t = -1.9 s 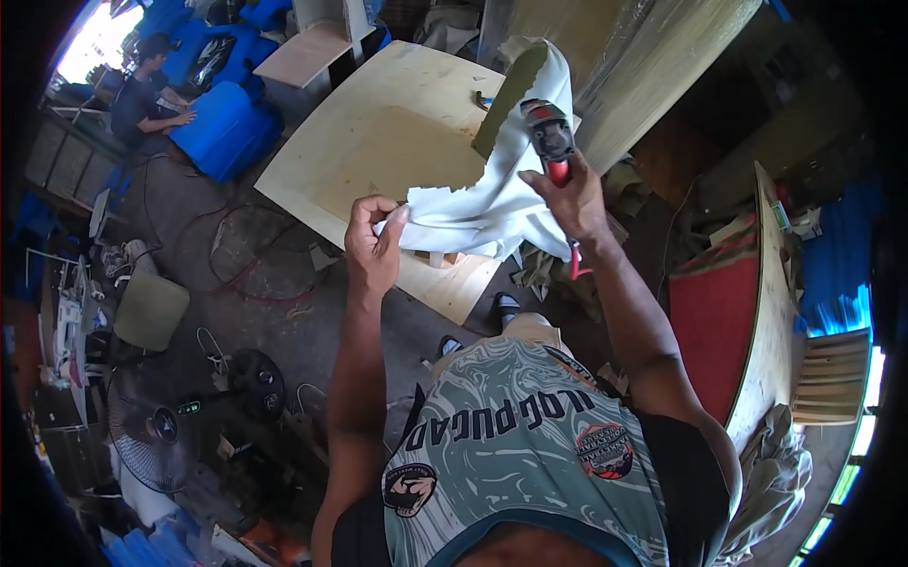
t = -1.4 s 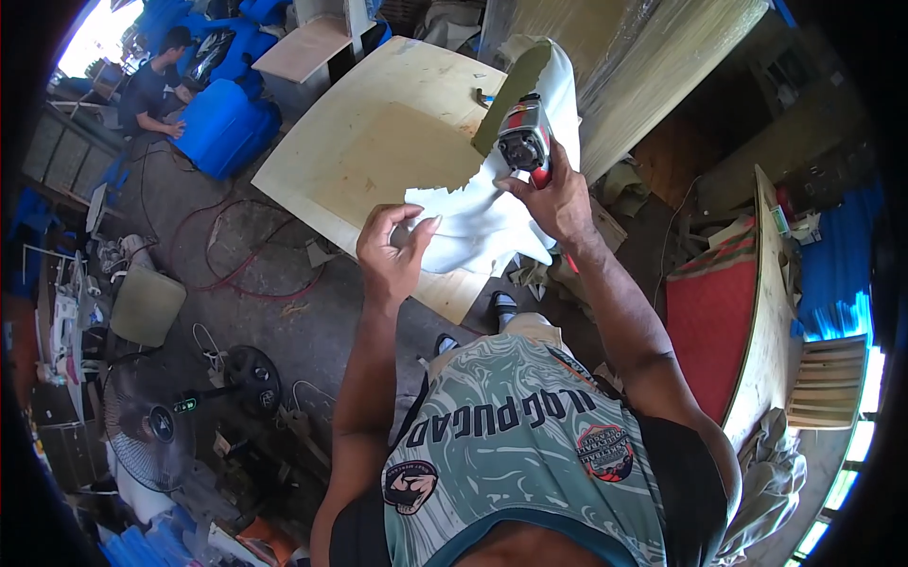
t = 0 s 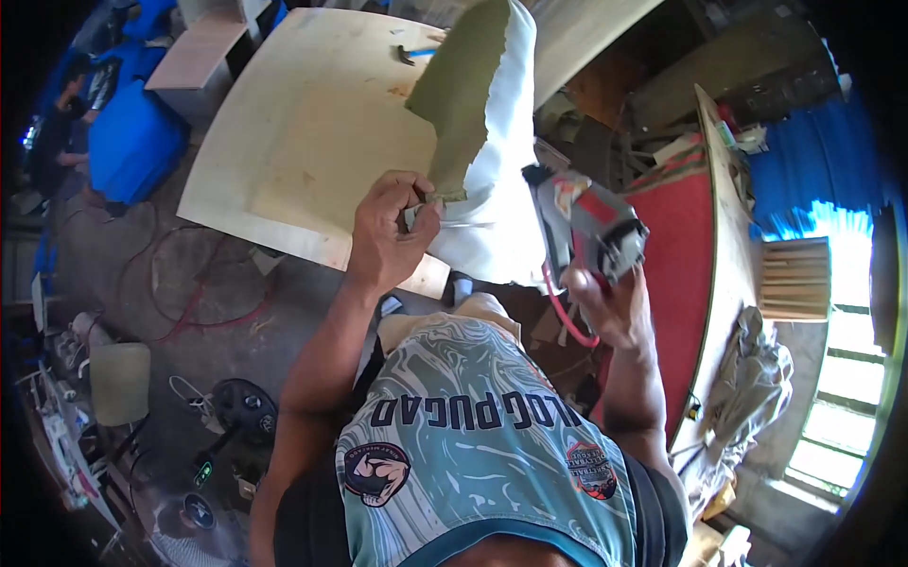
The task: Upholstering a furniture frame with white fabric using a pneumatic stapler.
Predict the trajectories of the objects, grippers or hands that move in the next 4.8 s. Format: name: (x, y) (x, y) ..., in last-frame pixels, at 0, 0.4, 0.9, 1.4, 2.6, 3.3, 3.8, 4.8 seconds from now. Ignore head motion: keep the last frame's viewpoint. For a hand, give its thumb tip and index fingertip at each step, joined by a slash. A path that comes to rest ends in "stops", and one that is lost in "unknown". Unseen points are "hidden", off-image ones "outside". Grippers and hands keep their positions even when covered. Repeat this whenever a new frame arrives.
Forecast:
red and gray pneumatic stapler: (586, 224) (546, 235) (546, 232) (551, 282) (587, 284) (554, 180) (522, 106) (478, 94)
chair frame with white and green fabric: (480, 149) (458, 142) (449, 151) (446, 174) (431, 138) (424, 171) (423, 222) (446, 174)
left hand: (434, 207)/(418, 210) (440, 207)/(419, 211) (435, 203)/(425, 199) (387, 220)/(373, 218) (458, 264)/(435, 267) (424, 287)/(419, 278) (500, 309)/(494, 314) (491, 225)/(471, 233)
right hand: (564, 268)/(569, 248) (536, 280)/(540, 306) (518, 281)/(538, 299) (547, 321)/(555, 294) (585, 308)/(584, 303) (590, 249)/(590, 245) (529, 124)/(523, 112) (506, 123)/(503, 118)

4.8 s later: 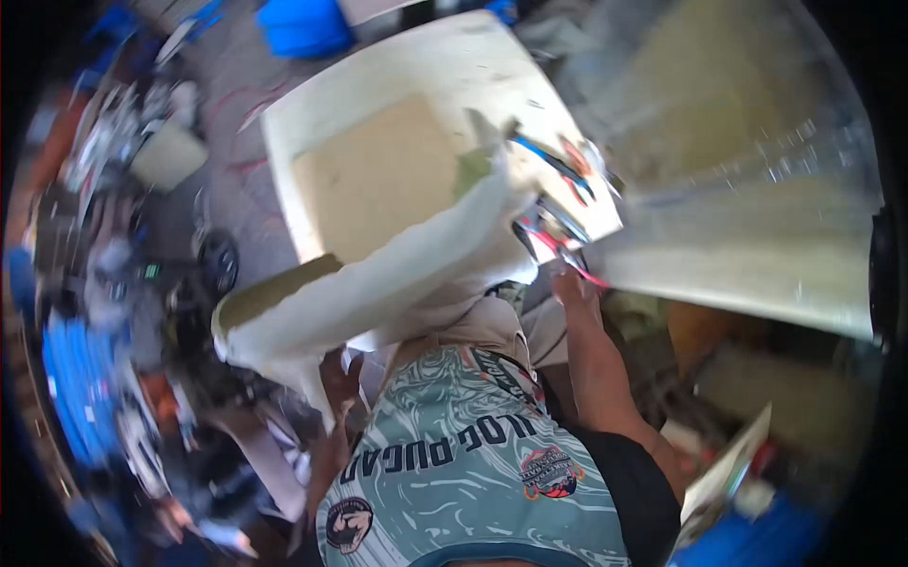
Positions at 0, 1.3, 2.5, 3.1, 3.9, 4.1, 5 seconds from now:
red and gray pneumatic stapler: (556, 227) hidden hidden hidden hidden hidden (494, 285)
chair frame with white and green fabric: (383, 283) (319, 320) (298, 334) (309, 330) (325, 327) (319, 316) (358, 312)
left hand: (361, 355)/(347, 343) (285, 340)/(263, 313) (270, 322)/(267, 295) (300, 338)/(284, 325) (327, 329)/(307, 307) (361, 315)/(344, 287) (413, 259)/(394, 249)
right hand: (552, 277)/(556, 269) (377, 309)/(354, 275) (326, 325)/(303, 296) (324, 318)/(324, 306) (352, 309)/(335, 286) (407, 274)/(387, 244) (446, 229)/(440, 218)

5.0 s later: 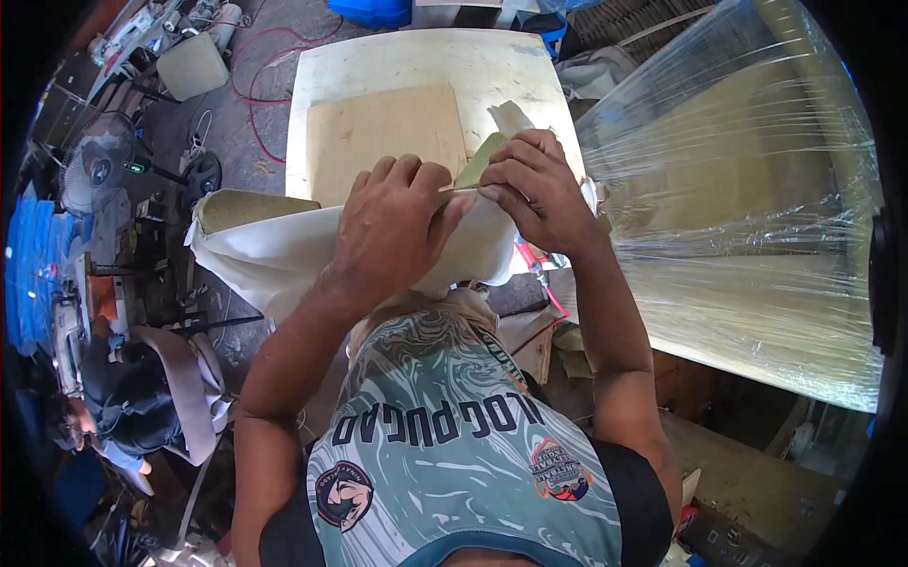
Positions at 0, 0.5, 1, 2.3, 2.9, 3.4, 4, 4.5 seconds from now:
red and gray pneumatic stapler: (522, 255) (522, 255) hidden (542, 246) (649, 220) (575, 181) (560, 197) (555, 220)
chair frame with white and green fabric: (383, 238) (373, 233) (380, 234) (424, 188) (376, 216) (361, 229) stops
left hand: (459, 203)/(443, 190) (462, 206)/(447, 199) (484, 200)/(477, 192) (464, 211)/(458, 195) (479, 200)/(466, 164) (479, 198)/(459, 147) (462, 207)/(446, 156) (404, 229)/(394, 220)
right hand: (492, 190)/(491, 179) (501, 186)/(499, 173) (496, 193)/(504, 183) (522, 251)/(529, 249) (637, 261)/(642, 228) (583, 231)/(590, 207) (563, 257)/(568, 230) (552, 275)/(559, 254)

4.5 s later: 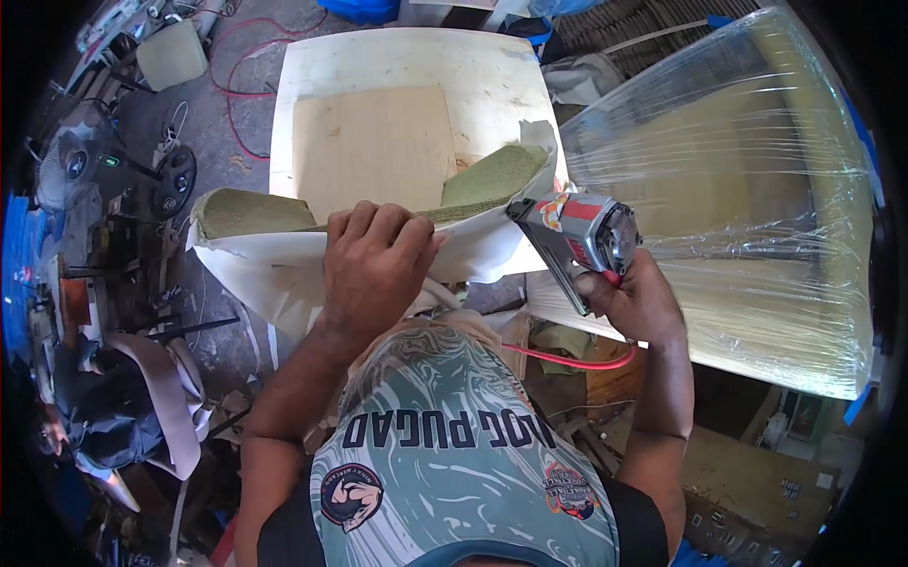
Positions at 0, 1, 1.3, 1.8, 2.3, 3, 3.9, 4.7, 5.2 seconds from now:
red and gray pneumatic stapler: (576, 234) (537, 250) (525, 253) (476, 258) (437, 263) (362, 289) (294, 273) (507, 321) hidden
left hand: (434, 238)/(425, 229) (374, 251)/(365, 234) (355, 244)/(344, 235) (346, 245)/(333, 238) (287, 252)/(273, 245) (244, 253)/(234, 246) (210, 251)/(192, 226) (294, 277)/(280, 232) (294, 294)/(260, 255)
right hand: (573, 284)/(576, 265) (523, 301)/(530, 294) (510, 306)/(522, 307) (454, 310)/(464, 305) (403, 320)/(421, 311) (308, 341)/(335, 323) (253, 333)/(281, 319) (502, 336)/(509, 343) (502, 261)/(503, 256)

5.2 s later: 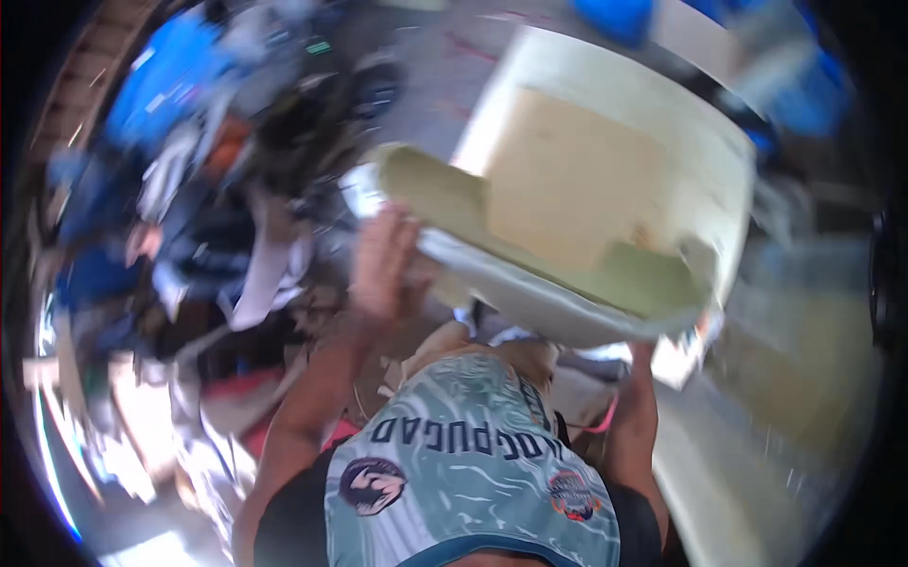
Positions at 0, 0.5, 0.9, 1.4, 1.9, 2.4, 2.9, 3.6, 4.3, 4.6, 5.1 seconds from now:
left hand: (427, 273)/(416, 225) (384, 416)/(381, 414) (324, 350)/(320, 346) (258, 308)/(246, 308) (265, 311)/(255, 326) (264, 315)/(256, 329) (267, 320)/(260, 333) (267, 322)/(261, 331) (275, 324)/(274, 329) (286, 335)/(286, 332) (269, 322)/(269, 328)
right hand: (623, 339)/(627, 335) (579, 324)/(583, 325) (475, 305)/(482, 304) (286, 222)/(295, 205) (277, 208)/(281, 188) (266, 204)/(270, 189) (263, 203)/(266, 188) (262, 203)/(266, 187) (262, 204)/(265, 189) (264, 207)/(268, 191) (275, 214)/(285, 196)

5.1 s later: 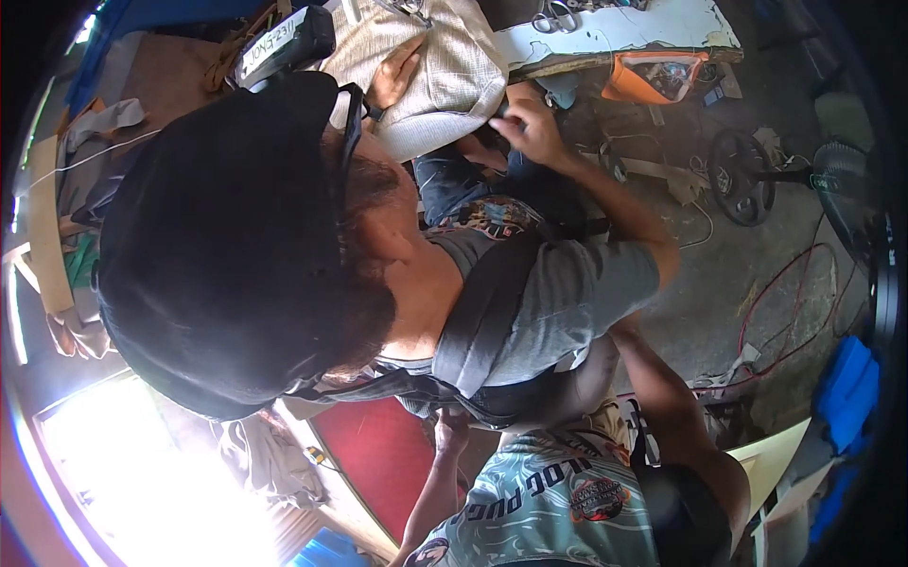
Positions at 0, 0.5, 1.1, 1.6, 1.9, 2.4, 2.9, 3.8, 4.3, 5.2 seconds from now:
left hand: (468, 414)/(457, 405) (464, 410)/(463, 417) (462, 416)/(460, 418) (464, 414)/(462, 415) (462, 414)/(458, 407) (475, 400)/(443, 382) (467, 413)/(453, 380) (466, 394)/(455, 370) outside outside
right hand: (594, 293)/(620, 269) (599, 285)/(629, 260) (599, 287)/(623, 264) (602, 284)/(627, 263) (599, 284)/(626, 262) (597, 269)/(615, 242) (628, 375)/(636, 371) (502, 505)/(502, 504) (567, 522)/(573, 517) (579, 519)/(578, 514)

